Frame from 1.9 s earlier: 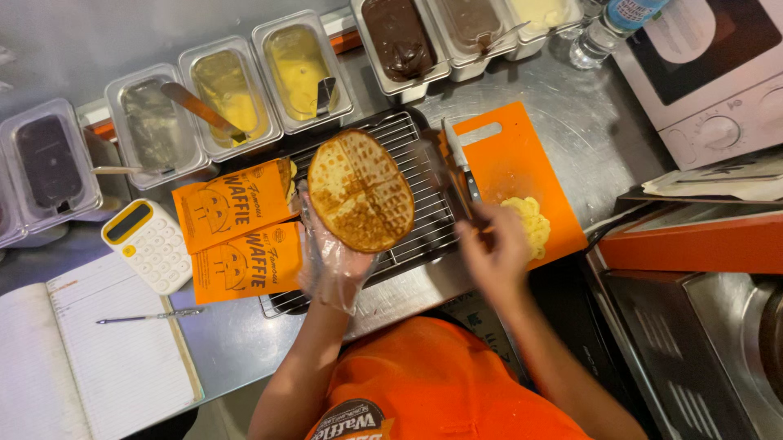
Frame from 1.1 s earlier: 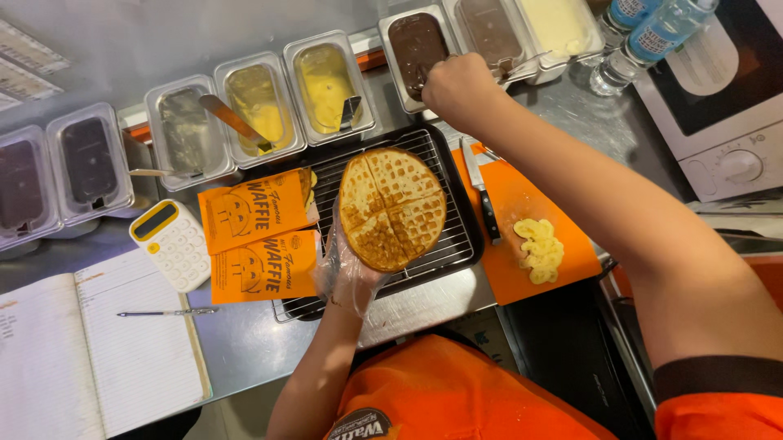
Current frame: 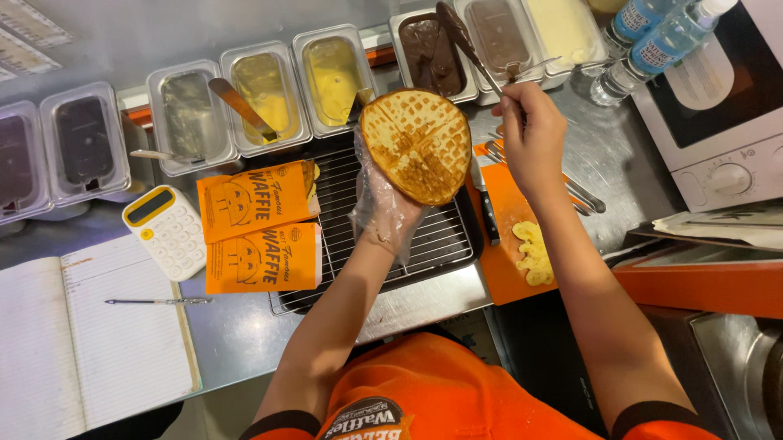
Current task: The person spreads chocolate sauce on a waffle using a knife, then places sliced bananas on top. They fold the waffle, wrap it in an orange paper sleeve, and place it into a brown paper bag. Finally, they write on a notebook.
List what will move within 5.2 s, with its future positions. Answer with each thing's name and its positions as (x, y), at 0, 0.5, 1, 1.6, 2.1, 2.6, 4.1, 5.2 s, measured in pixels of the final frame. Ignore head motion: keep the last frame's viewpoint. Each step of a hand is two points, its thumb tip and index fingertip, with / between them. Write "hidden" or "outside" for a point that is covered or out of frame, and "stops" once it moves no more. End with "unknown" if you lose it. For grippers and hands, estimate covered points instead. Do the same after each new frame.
round waffle: (416, 145) (395, 189) (392, 214) (401, 222) stops
chocolate-coated spreading spatula: (480, 65) (448, 186) (453, 236) (447, 247) (435, 254) (432, 258) (469, 283) (454, 216)
left hand: (360, 134)/(410, 119) (325, 166)/(379, 156) (334, 174)/(374, 182) (389, 197)/(393, 162) (382, 196)/(396, 161) stops
right hand: (505, 97)/(504, 96) (481, 217)/(479, 205) (488, 262)/(484, 268) (469, 272)/(464, 256) (462, 275)/(452, 256) (459, 280)/(451, 264) (493, 317)/(485, 293) (477, 244)/(472, 228)

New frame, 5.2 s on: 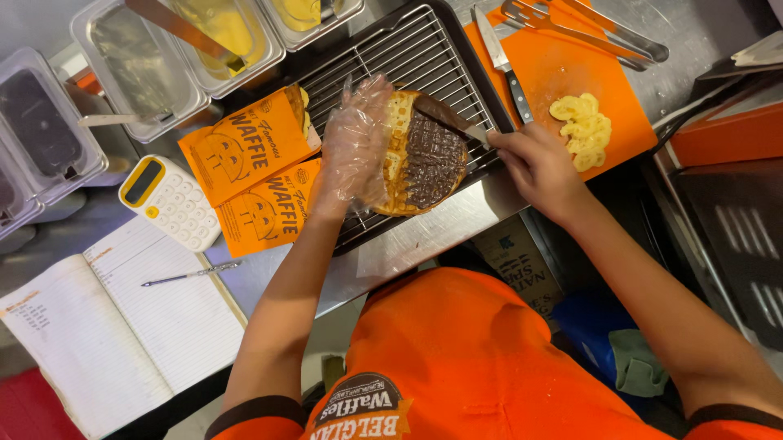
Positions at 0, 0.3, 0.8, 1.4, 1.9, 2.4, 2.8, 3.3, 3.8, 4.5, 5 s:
chocolate-coated spreading spatula: (470, 130) (461, 158) (462, 123) (443, 217) (471, 217) (459, 202) (452, 218) (451, 189) (448, 199) (477, 217) (493, 188)
right hand: (502, 157)/(493, 140) (502, 185)/(487, 165) (492, 142)/(480, 129) (480, 242)/(465, 224) (506, 230)/(494, 231) (502, 226)/(479, 204) (490, 243)/(473, 225) (484, 219)/(472, 198) (482, 227)/(470, 210) (519, 247)/(497, 224) (522, 231)/(508, 204)

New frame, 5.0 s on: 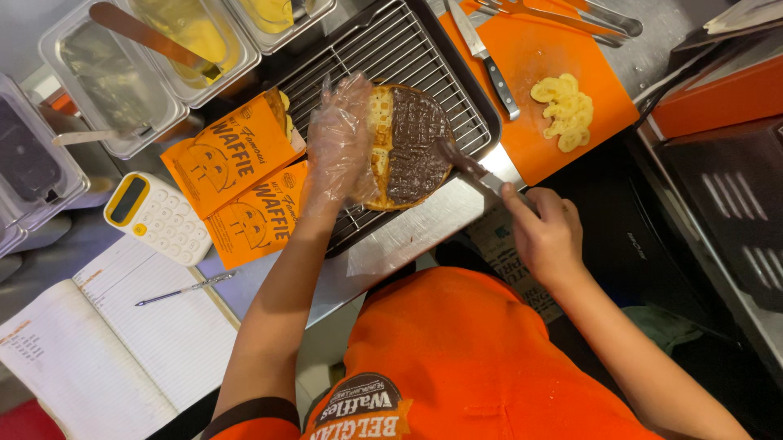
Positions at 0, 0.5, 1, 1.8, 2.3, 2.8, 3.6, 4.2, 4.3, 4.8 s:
chocolate-coated spreading spatula: (483, 176) (465, 208) (451, 164) (451, 177) (493, 141) outside hidden hidden hidden hidden
black-handled kitchen knife: (483, 56) (483, 56) (483, 56) (483, 56) (483, 56) (483, 56) (483, 56) (489, 47) (492, 45) (604, 168)
left hand: (361, 118)/(370, 87) (361, 115)/(370, 85) (362, 118)/(371, 86) (362, 118)/(370, 87) (371, 115)/(373, 86) (361, 104)/(370, 78) (372, 102)/(385, 87) (373, 58)/(372, 49) (386, 56)/(385, 47) (529, 86)/(518, 80)
right hand: (517, 216)/(500, 190) (508, 235)/(486, 215) (494, 187)/(471, 166) (487, 203)/(471, 185) (527, 172)/(516, 163) outside (562, 31)/outside (488, 75)/(503, 67) (492, 70)/(507, 62) (598, 202)/(604, 198)

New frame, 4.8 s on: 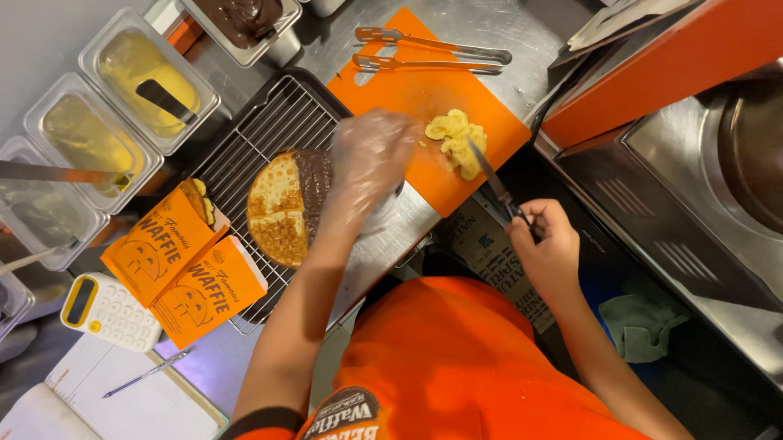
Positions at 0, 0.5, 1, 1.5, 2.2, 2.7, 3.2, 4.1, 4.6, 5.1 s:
black-handled kitchen knife: (500, 192) (503, 207) (474, 190) (473, 200) (482, 195) (494, 195) (487, 191) (478, 191) (480, 186) (456, 190)
banana slice: hidden hidden (422, 142) (310, 145) (306, 156) (303, 164) stops
banana slice: hidden hidden hidden hidden hidden hidden hidden (434, 145) (436, 141) (339, 149)
left hand: (416, 136)/(408, 131) (430, 126)/(425, 121) (420, 135)/(411, 129) (313, 144)/(301, 138) (347, 121)/(343, 125) (429, 135)/(431, 135) (438, 139)/(416, 125) (405, 109)/(389, 97) (435, 140)/(438, 132) (336, 143)/(330, 128)
right hand: (513, 218)/(518, 213) (512, 229)/(519, 222) (491, 207)/(500, 197) (492, 219)/(500, 209) (495, 215)/(504, 206) (505, 215)/(514, 208) (503, 211)/(512, 203) (497, 209)/(506, 198) (495, 204)/(506, 191) (478, 208)/(486, 194)

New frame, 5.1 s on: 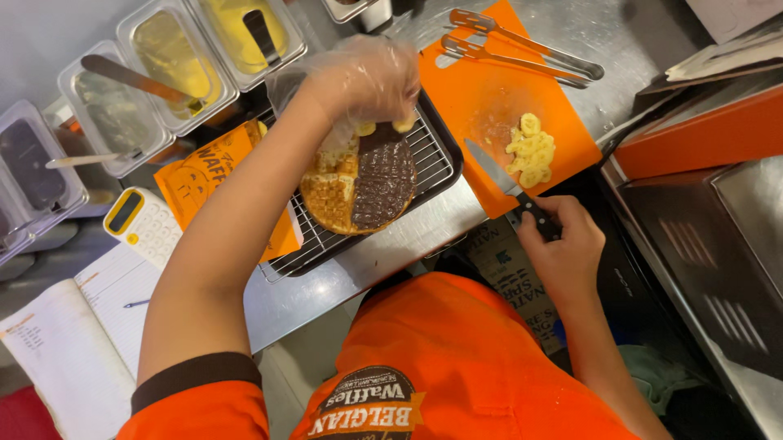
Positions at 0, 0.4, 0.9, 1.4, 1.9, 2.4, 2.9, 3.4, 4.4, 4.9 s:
black-handled kitchen knife: (514, 191) (450, 180) (475, 186) (470, 195) (452, 190) (447, 184) (452, 189) (432, 191) (606, 229) (590, 207)
banana slice: (404, 122) (383, 133) (382, 128) (386, 131) (389, 134) stops
banana slice: hidden hidden hidden hidden hidden (360, 128) (372, 149) (372, 153) (384, 154) (384, 154)
left hand: (402, 115)/(400, 99) (383, 124)/(377, 112) (394, 128)/(402, 115) (408, 152)/(392, 139) (401, 145)/(399, 140) (366, 125)/(366, 115) (372, 152)/(365, 150) (363, 148)/(356, 150) (545, 130)/(547, 122) (533, 130)/(532, 116)
right hand: (526, 215)/(539, 203) (466, 202)/(477, 190) (492, 206)/(504, 193) (490, 218)/(501, 207) (470, 213)/(482, 200) (463, 204)/(474, 194) (468, 210)/(480, 197) (449, 209)/(459, 197) (611, 251)/(629, 245) (600, 230)/(616, 224)

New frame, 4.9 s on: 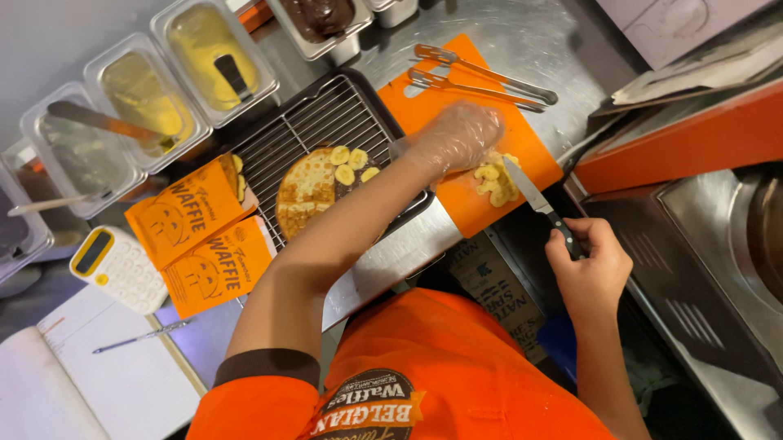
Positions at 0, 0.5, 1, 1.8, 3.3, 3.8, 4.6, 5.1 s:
black-handled kitchen knife: (544, 209) (464, 213) (420, 219) (396, 211) (426, 215) (448, 218) (556, 222) (480, 221)
banana slice: hidden (372, 153) (360, 191) (362, 188) (362, 188) (362, 188) (362, 188) hidden
banana slice: hidden hidden hidden (322, 169) hidden hidden (349, 194) hidden
left hand: (488, 140)/(486, 127) (380, 157)/(385, 151) (364, 191)/(347, 184) (316, 166)/(318, 152) (367, 181)/(354, 185) (366, 164)/(351, 179) (496, 154)/(492, 153) (389, 186)/(374, 177)
right hand: (555, 230)/(569, 223) (484, 234)/(494, 221) (441, 237)/(450, 224) (417, 229)/(423, 216) (444, 234)/(454, 221) (466, 236)/(476, 222) (565, 244)/(577, 237) (499, 240)/(509, 225)

